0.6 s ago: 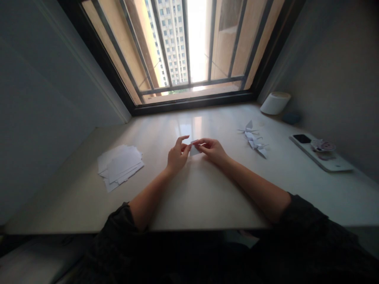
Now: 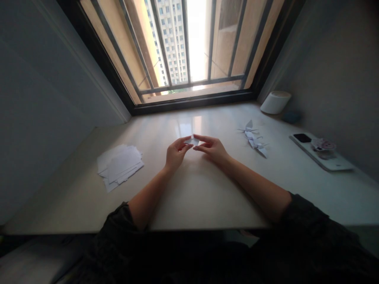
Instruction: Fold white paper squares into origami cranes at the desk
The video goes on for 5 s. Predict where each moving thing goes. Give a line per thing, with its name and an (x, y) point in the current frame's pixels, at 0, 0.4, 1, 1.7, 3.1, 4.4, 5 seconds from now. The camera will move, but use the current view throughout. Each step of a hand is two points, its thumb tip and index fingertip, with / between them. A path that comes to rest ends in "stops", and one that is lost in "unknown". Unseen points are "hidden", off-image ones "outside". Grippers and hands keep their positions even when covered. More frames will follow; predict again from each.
left hand: (193, 145)/(191, 137) (193, 146)/(192, 139) (193, 144)/(192, 140) (192, 144)/(191, 140) (193, 144)/(191, 140) (194, 144)/(193, 147) (195, 144)/(194, 150)
right hand: (195, 149)/(193, 136) (195, 147)/(194, 137) (197, 143)/(195, 137) (198, 141)/(196, 142) (198, 142)/(201, 141) (198, 143)/(204, 144) (198, 143)/(204, 144)

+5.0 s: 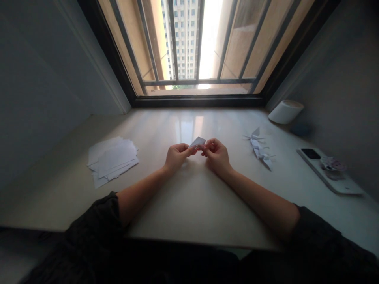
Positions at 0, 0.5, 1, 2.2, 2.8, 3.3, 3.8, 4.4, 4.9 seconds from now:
right hand: (200, 146)/(207, 147) (198, 148)/(206, 142) (201, 145)/(209, 144) (202, 143)/(209, 142) (203, 143)/(208, 142) (203, 143)/(208, 142) (202, 145)/(206, 143) (203, 147)/(200, 146) (195, 152)/(198, 145)

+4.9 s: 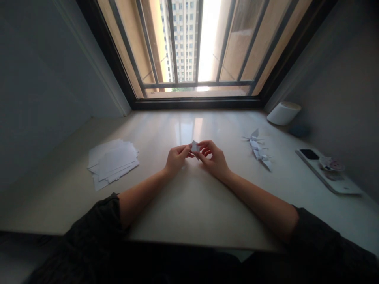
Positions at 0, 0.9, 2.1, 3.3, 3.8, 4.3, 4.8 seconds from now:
left hand: (192, 145)/(195, 151) (191, 145)/(196, 150) (191, 144)/(191, 136) (196, 150)/(192, 140) (196, 148)/(194, 141) (195, 147)/(195, 142) (198, 152)/(198, 147)
right hand: (195, 154)/(198, 146) (199, 150)/(202, 145) (199, 151)/(198, 151) (196, 152)/(198, 154) (199, 151)/(200, 152) stops

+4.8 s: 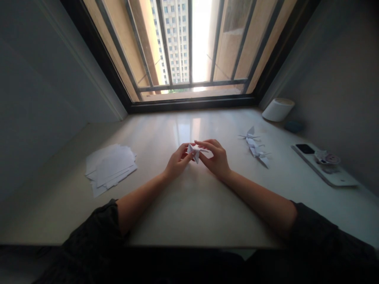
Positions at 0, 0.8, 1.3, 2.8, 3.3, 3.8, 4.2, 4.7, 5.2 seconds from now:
left hand: (195, 153)/(196, 148) (197, 154)/(195, 151) (195, 153)/(194, 151) (192, 152)/(188, 137) (193, 152)/(192, 142) (192, 153)/(191, 144) (189, 149)/(189, 142) (188, 149)/(189, 142) (190, 150)/(191, 145)

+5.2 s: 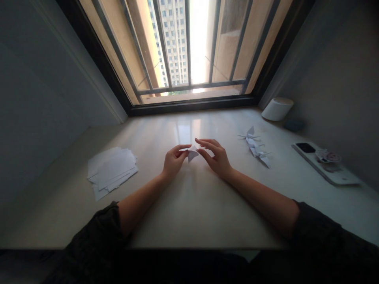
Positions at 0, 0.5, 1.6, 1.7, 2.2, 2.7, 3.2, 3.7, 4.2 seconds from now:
right hand: (198, 151)/(195, 140) (195, 152)/(192, 144) (197, 152)/(195, 144) (197, 151)/(194, 142) (197, 152)/(195, 146) (195, 153)/(194, 148) (196, 153)/(194, 148) (198, 150)/(196, 145) (199, 152)/(194, 148)

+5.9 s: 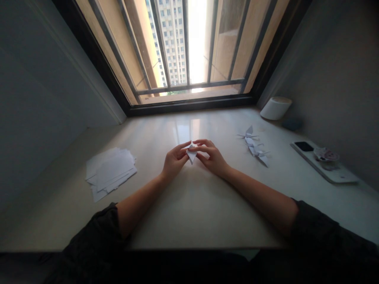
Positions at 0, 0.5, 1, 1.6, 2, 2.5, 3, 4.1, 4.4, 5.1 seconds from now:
left hand: (193, 155)/(191, 142) (193, 156)/(194, 144) (192, 154)/(191, 143) (191, 154)/(190, 143) (191, 153)/(190, 144) (191, 152)/(191, 145) (194, 157)/(194, 146) (192, 152)/(191, 146) (192, 152)/(190, 144) (194, 153)/(195, 153)
right hand: (196, 153)/(189, 150) (196, 154)/(186, 152) (195, 153)/(194, 148) (195, 153)/(196, 150) (195, 153)/(197, 152) (195, 151)/(195, 148) (196, 156)/(191, 153) (196, 150)/(195, 149) (196, 150)/(197, 153) (197, 147)/(199, 153)

